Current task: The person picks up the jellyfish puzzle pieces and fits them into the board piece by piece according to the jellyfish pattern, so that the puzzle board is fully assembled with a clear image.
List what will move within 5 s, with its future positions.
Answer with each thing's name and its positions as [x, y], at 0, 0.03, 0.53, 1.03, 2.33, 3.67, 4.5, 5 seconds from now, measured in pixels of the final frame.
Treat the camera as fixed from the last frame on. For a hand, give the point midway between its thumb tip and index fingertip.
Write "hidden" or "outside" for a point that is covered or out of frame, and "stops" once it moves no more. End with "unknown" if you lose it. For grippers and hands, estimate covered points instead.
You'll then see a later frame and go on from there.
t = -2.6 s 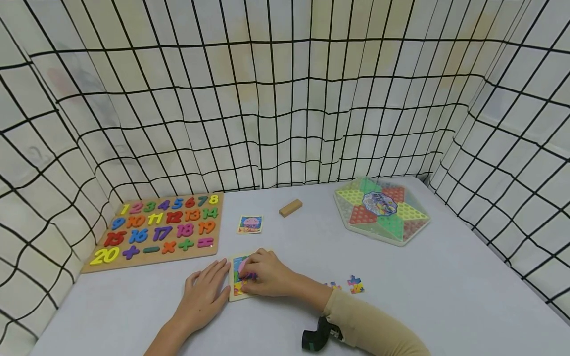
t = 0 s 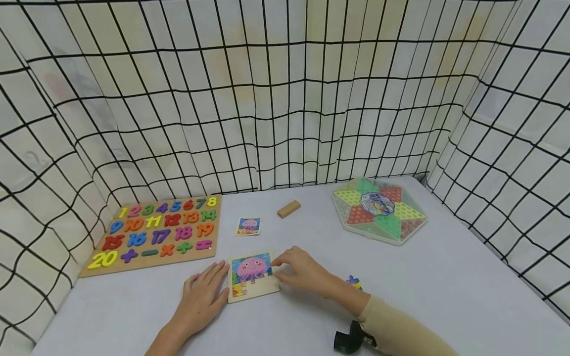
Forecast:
pink and orange jigsaw piece: hidden hidden hidden [328, 289] [326, 291] [284, 284] [259, 286] [253, 286]
right hand: [263, 270] [265, 270] [292, 278] [309, 288] [312, 286] [272, 276] [247, 278] [239, 279]

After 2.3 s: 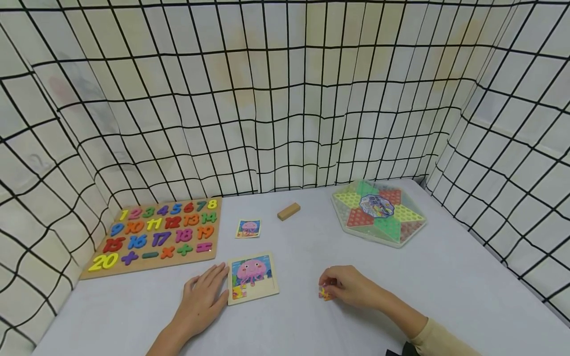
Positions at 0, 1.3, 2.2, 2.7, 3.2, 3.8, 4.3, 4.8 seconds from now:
pink and orange jigsaw piece: [326, 293] [284, 285] [259, 287] [253, 288] [251, 289] stops
right hand: [312, 287] [271, 277] [247, 280] [239, 280] [237, 283] [237, 285] stops

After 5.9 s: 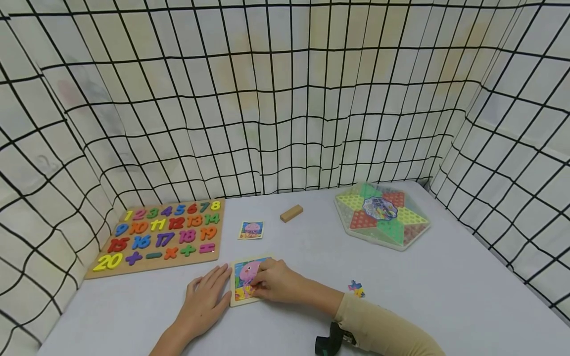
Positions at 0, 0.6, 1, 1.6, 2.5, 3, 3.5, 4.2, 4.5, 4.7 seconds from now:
blue, pink and yellow jigsaw piece: [356, 289] [356, 289] [356, 289] [356, 289] [356, 289] [357, 288] [357, 285] [339, 284] [330, 282] [322, 281]
right hand: [243, 290] [255, 286] [272, 280] [305, 274] [337, 283] [341, 288] [341, 286] [325, 276] [316, 274] [308, 273]

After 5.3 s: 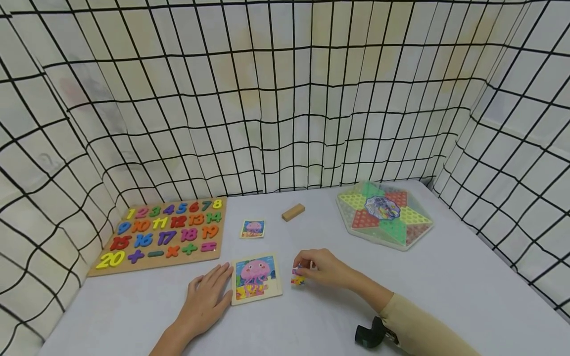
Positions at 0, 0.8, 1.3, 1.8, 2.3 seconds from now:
blue, pink and yellow jigsaw piece: [298, 276] [273, 279] [270, 281] stops
right hand: [284, 270] [259, 271] [257, 276] stops

